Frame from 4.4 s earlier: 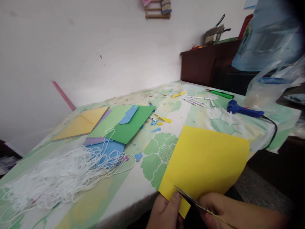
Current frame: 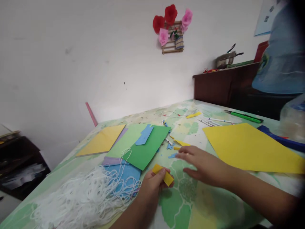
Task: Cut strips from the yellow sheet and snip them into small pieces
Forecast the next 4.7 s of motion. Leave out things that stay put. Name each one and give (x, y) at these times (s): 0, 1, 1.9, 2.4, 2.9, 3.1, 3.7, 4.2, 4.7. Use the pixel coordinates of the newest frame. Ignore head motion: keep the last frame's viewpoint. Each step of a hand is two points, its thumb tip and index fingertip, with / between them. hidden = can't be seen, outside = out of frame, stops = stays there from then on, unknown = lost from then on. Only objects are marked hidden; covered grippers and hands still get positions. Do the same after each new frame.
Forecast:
gold-handled scissors: hidden (202, 159) (202, 159) (199, 162) (199, 161) (199, 161) (184, 163) (176, 162) (174, 167)
small yellow strip: (163, 175) (159, 172) (171, 170) (165, 163) (163, 166) (163, 167) (163, 173) (158, 167) (161, 168)
left hand: (167, 169)/(168, 171) (164, 167)/(161, 164) (175, 174)/(174, 180) (168, 163)/(166, 164) (164, 165)/(165, 162) (164, 162)/(166, 165) (165, 166)/(165, 172) (160, 158)/(160, 159) (165, 163)/(165, 167)
right hand: (187, 169)/(178, 161) (170, 175)/(167, 173) (173, 169)/(169, 164) (191, 156)/(193, 158) (203, 163)/(207, 164) (203, 166)/(207, 167) (189, 170)/(191, 168) (177, 175)/(180, 166) (173, 184)/(178, 172)

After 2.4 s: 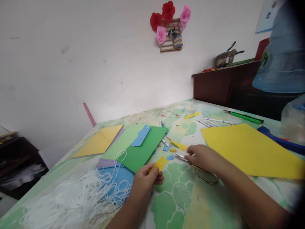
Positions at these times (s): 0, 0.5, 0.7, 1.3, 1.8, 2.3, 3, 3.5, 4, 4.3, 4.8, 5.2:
gold-handled scissors: (194, 165) (195, 164) (194, 164) (178, 166) (170, 165) (168, 171) stops
small yellow strip: (158, 167) (156, 169) (156, 170) (156, 177) (151, 170) (154, 171) (155, 171) (151, 173) (152, 173) (156, 176) (154, 173) (156, 171)
left hand: (161, 167)/(160, 167) (158, 168)/(159, 165) (157, 166)/(160, 168) (158, 170)/(158, 176) (153, 161)/(154, 162) (158, 167)/(158, 170) (158, 170)/(160, 174) (157, 169)/(159, 175) (158, 170)/(160, 177) (158, 169)/(160, 174) (159, 172)/(159, 176) (158, 170)/(160, 178)
right hand: (186, 159)/(189, 160) (199, 165)/(203, 167) (199, 169)/(203, 170) (184, 174)/(186, 171) (171, 178)/(175, 169) (166, 188)/(173, 176) (168, 189)/(172, 175) (167, 191)/(174, 178) (167, 190)/(175, 179) (168, 188)/(175, 178) (170, 183)/(177, 178) (170, 188)/(178, 180)

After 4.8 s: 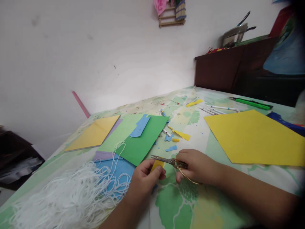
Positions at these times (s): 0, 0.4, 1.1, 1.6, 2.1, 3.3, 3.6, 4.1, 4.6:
left hand: (163, 165)/(163, 169) (162, 164)/(164, 172) (156, 159)/(159, 166) (160, 162)/(163, 175) (161, 162)/(165, 176) (161, 164)/(163, 180) (158, 163)/(163, 176) (160, 164)/(166, 177) (161, 164)/(166, 172)
right hand: (175, 176)/(182, 170) (175, 182)/(183, 172) (176, 182)/(180, 170) (174, 184)/(180, 172) (174, 187)/(181, 173) (175, 186)/(183, 176) (178, 190)/(183, 173) stops

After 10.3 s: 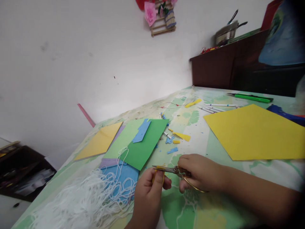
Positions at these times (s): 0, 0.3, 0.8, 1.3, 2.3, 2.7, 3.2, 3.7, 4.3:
small yellow strip: (161, 173) (161, 172) (159, 172) (153, 170) (155, 173) (155, 174) (154, 176) stops
left hand: (162, 168)/(168, 184) (162, 168)/(168, 183) (158, 166)/(165, 181) (154, 162)/(157, 162) (157, 167)/(160, 170) (156, 168)/(160, 170) (156, 170)/(161, 174) (158, 171)/(163, 179) (157, 171)/(161, 179)
right hand: (177, 188)/(183, 176) (177, 187)/(183, 176) (179, 190)/(184, 175) (177, 185)/(184, 173) (177, 187)/(185, 177) (177, 187)/(184, 179) (178, 192)/(185, 181) (179, 195)/(186, 182) (177, 194)/(184, 182)

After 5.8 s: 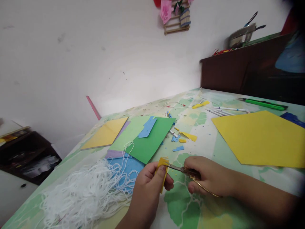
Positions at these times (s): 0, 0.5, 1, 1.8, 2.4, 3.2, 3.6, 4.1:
left hand: (166, 164)/(170, 171) (170, 165)/(173, 180) (169, 165)/(173, 183) (167, 163)/(172, 176) (171, 167)/(174, 177) (170, 165)/(176, 181) (170, 165)/(176, 182) (170, 165)/(175, 177)

